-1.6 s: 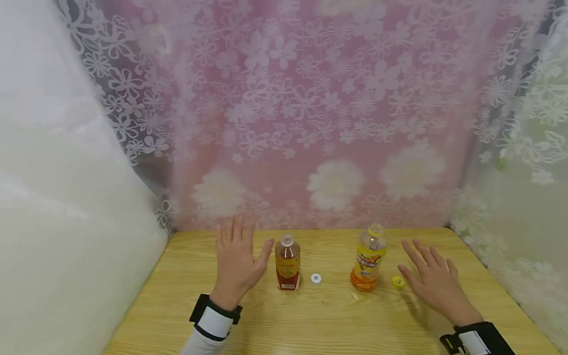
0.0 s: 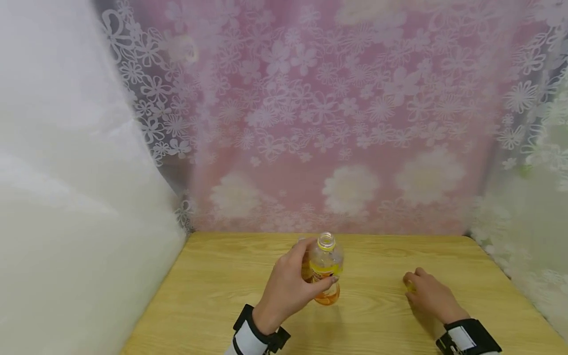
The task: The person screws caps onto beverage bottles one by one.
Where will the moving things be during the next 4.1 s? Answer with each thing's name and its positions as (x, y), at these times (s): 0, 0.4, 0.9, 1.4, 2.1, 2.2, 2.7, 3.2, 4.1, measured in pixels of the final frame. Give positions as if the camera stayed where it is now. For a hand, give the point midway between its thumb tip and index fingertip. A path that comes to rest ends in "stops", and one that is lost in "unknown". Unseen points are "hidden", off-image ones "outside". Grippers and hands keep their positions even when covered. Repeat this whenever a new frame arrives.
yellow-label iced tea bottle: (326, 270) (319, 271) (322, 274) (322, 276) (323, 279) (323, 279) (325, 282) stops
yellow bottle cap: (409, 286) (407, 285) (359, 234) (325, 237) (327, 241) (327, 240) (329, 243) (330, 243) (332, 247)
left hand: (333, 257) (327, 258) (330, 259) (329, 261) (331, 263) (332, 263) (334, 266) stops
right hand: (407, 286) (407, 283) (358, 237) (325, 239) (321, 240) (323, 240) (327, 246) stops

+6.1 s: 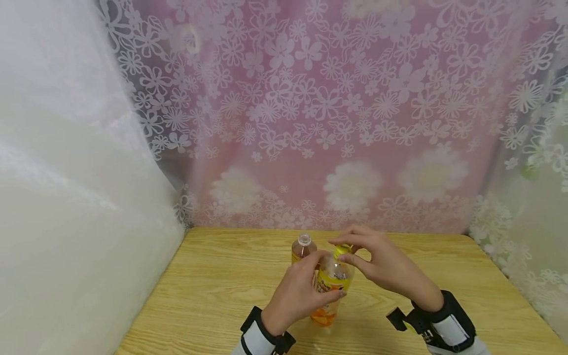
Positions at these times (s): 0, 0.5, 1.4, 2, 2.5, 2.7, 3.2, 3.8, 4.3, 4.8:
yellow-label iced tea bottle: (331, 289) (331, 290) (329, 290) (321, 285) (325, 290) (319, 282) (320, 291) (327, 289) (327, 291) (271, 255)
yellow bottle cap: (343, 251) (340, 250) (339, 250) (332, 248) (332, 249) (336, 247) (335, 253) (340, 248) (335, 249) (265, 216)
left hand: (343, 272) (343, 271) (340, 271) (335, 270) (336, 272) (334, 270) (336, 273) (340, 273) (339, 274) (278, 238)
right hand: (339, 253) (338, 250) (335, 252) (331, 243) (333, 248) (333, 248) (333, 250) (335, 248) (333, 251) (345, 252)

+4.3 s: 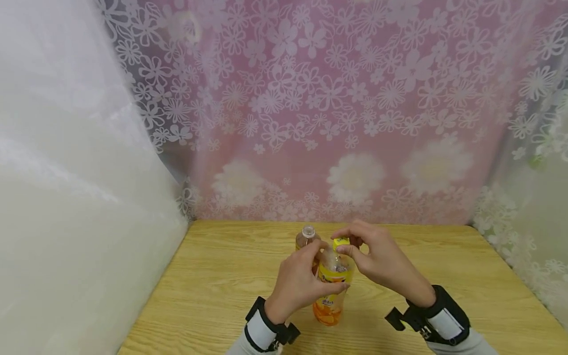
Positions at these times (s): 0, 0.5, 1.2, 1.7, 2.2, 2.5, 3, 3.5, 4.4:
yellow-label iced tea bottle: (333, 285) (276, 249) (218, 214) stops
yellow bottle cap: (341, 244) (269, 210) (210, 187) stops
square brown tea bottle: (308, 253) (308, 253) (308, 253) (308, 253) (309, 254) (308, 258) (316, 271) (321, 270) (328, 281)
white bottle cap: hidden (335, 270) (335, 270) (335, 270) (335, 270) (335, 270) (335, 269) (339, 273) (337, 242)
left hand: (343, 267) (282, 232) (220, 200) (249, 203) (316, 241) (316, 244) (324, 257) (330, 257) (339, 265)
right hand: (338, 244) (350, 245) (372, 277) (366, 271) (365, 276) (361, 274) (337, 270) (341, 276) (339, 242)

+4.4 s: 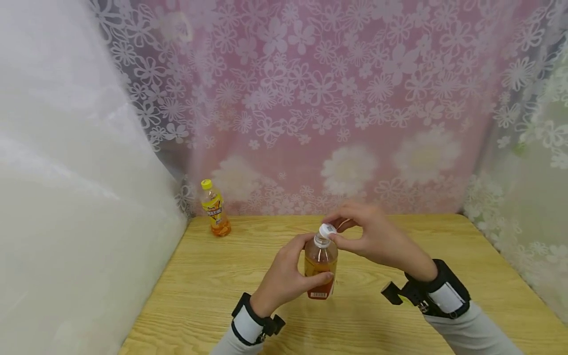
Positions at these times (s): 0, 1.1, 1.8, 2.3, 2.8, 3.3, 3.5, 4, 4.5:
white bottle cap: (328, 231) (323, 238) (323, 239) (322, 238) (324, 241) (324, 242) (325, 243) (326, 242) (325, 236)
right hand: (330, 231) (322, 233) (321, 236) (323, 244) (325, 242) (321, 244) (325, 245) (327, 243) (326, 237)

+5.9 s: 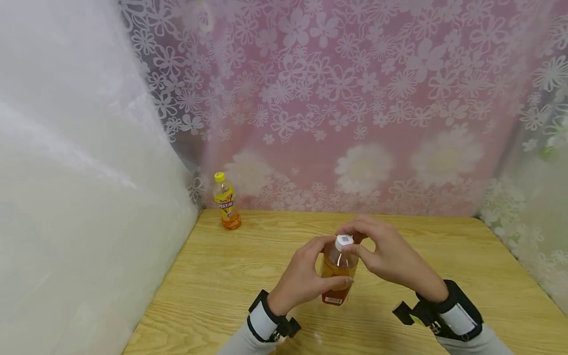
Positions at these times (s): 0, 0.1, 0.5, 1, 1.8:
square brown tea bottle: (338, 273) (338, 273) (334, 270) (335, 274) (297, 237)
white bottle cap: (344, 242) (346, 240) (341, 237) (346, 241) (295, 215)
left hand: (350, 257) (350, 256) (347, 256) (350, 259) (304, 225)
right hand: (345, 242) (345, 240) (339, 237) (341, 240) (352, 230)

